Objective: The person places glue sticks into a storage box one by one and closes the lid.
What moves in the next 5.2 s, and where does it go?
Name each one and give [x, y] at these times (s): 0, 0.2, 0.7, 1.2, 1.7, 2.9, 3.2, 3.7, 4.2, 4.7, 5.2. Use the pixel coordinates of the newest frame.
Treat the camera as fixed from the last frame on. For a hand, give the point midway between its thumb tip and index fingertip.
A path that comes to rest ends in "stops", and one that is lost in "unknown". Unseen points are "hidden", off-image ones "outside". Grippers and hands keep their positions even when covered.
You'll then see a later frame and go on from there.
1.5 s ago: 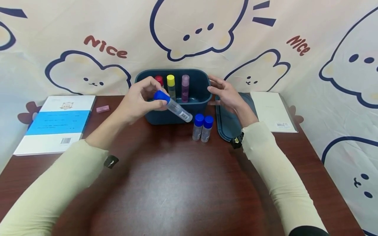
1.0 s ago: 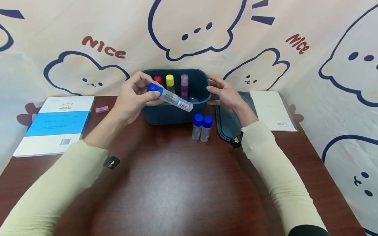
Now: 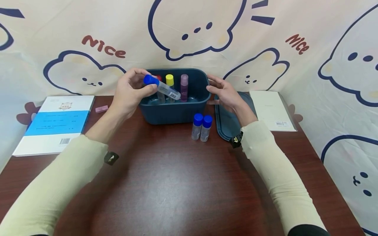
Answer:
left hand: [150, 79] [152, 77] [158, 82] [160, 84] [162, 87] [159, 84] [157, 82] [143, 74] [131, 73] [131, 76] [134, 80]

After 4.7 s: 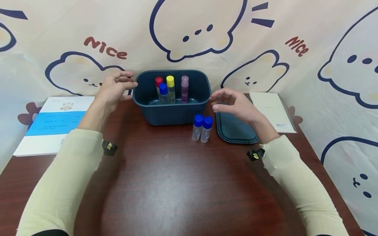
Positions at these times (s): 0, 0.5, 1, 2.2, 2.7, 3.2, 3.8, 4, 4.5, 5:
clear glue stick with blue cap: [206, 130] [206, 130] [206, 130] [215, 111] [216, 99] [212, 96] [207, 85] [204, 85] [196, 86] [191, 88]
right hand: [209, 102] [204, 115] [203, 120] [215, 99] [223, 89] [222, 82] [216, 74] [211, 74] [199, 74] [191, 76]

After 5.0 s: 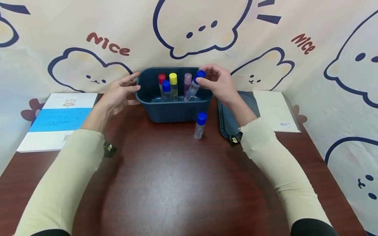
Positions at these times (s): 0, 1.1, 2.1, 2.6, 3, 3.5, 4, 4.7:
clear glue stick with blue cap: [194, 86] [186, 88] [183, 91] stops
right hand: [195, 74] [181, 77] [176, 82] [175, 83] [175, 84] [176, 81] [180, 79] [186, 75]

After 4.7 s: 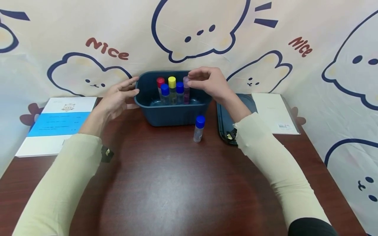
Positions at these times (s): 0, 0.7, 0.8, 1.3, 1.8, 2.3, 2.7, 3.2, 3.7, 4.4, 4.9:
clear glue stick with blue cap: [199, 129] [199, 129] [199, 129] [199, 129] [199, 129] [199, 129] [199, 129] [197, 124] [191, 111] [182, 102] [181, 93]
right hand: [184, 79] [194, 93] [195, 94] [196, 107] [194, 117] [193, 124] [192, 124] [191, 116] [192, 102] [189, 90] [189, 80]

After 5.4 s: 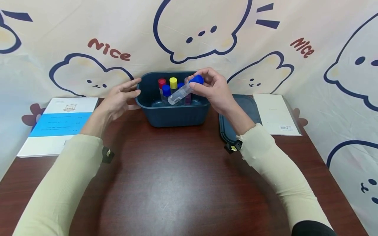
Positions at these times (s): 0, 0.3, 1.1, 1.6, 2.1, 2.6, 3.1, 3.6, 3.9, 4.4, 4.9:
clear glue stick with blue cap: [186, 90] [187, 92] [183, 93] [179, 96] [178, 99] stops
right hand: [189, 79] [186, 82] [176, 84] [171, 89] [169, 95] [168, 95] [168, 96] [168, 94] [170, 90] [177, 87] [186, 85]

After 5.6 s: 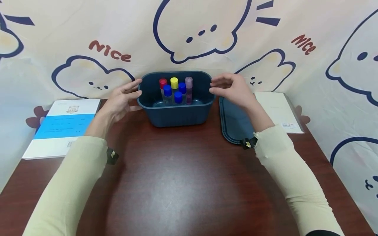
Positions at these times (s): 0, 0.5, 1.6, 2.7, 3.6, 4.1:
dark teal storage box lid: [241, 118] [241, 118] [241, 118] [242, 118] [242, 116] [243, 109]
right hand: [206, 85] [229, 90] [262, 110] [262, 129] [265, 119] [267, 114]

